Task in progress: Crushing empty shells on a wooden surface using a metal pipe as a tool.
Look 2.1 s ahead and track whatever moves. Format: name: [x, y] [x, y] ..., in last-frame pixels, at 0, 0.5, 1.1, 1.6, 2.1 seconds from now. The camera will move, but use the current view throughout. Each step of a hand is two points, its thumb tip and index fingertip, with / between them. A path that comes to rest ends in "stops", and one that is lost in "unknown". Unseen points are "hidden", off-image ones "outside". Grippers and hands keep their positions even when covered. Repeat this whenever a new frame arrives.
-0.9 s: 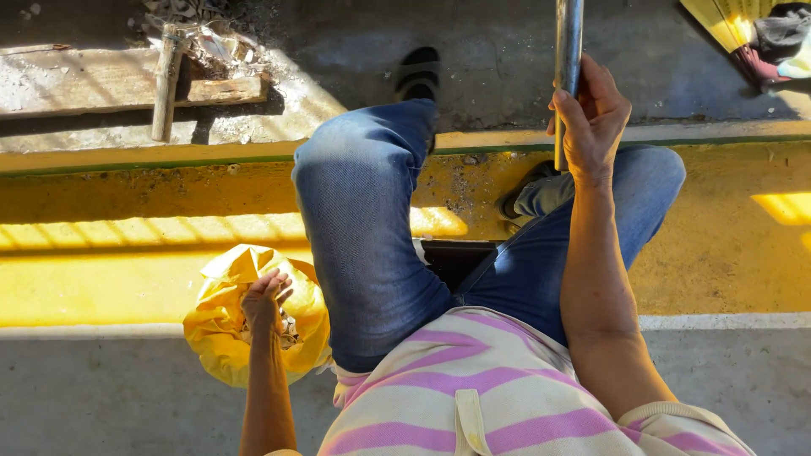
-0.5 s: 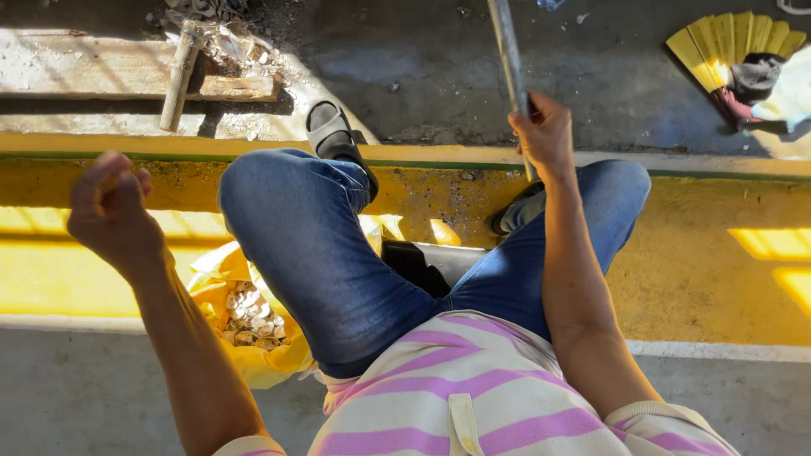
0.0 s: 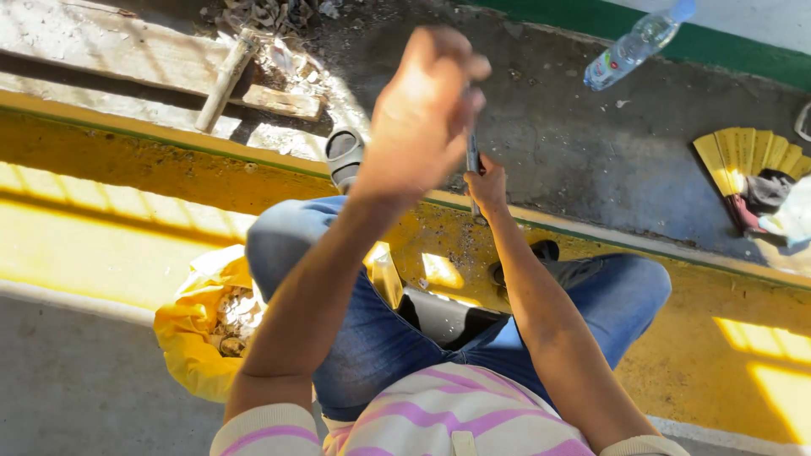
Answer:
metal pipe: [473, 152] [317, 70] [299, 68] stops
clear plastic water bottle: [635, 47] [635, 47] [635, 47] [635, 47] [654, 50]
left hand: [474, 96]/[476, 66] [394, 105]/[376, 66] [411, 135]/[402, 87] [506, 159]/[507, 121] [511, 164]/[510, 131]
right hand: [468, 171]/[469, 159] [286, 107]/[293, 89] [405, 96]/[407, 82] [640, 64]/[711, 27] [621, 66]/[663, 51]

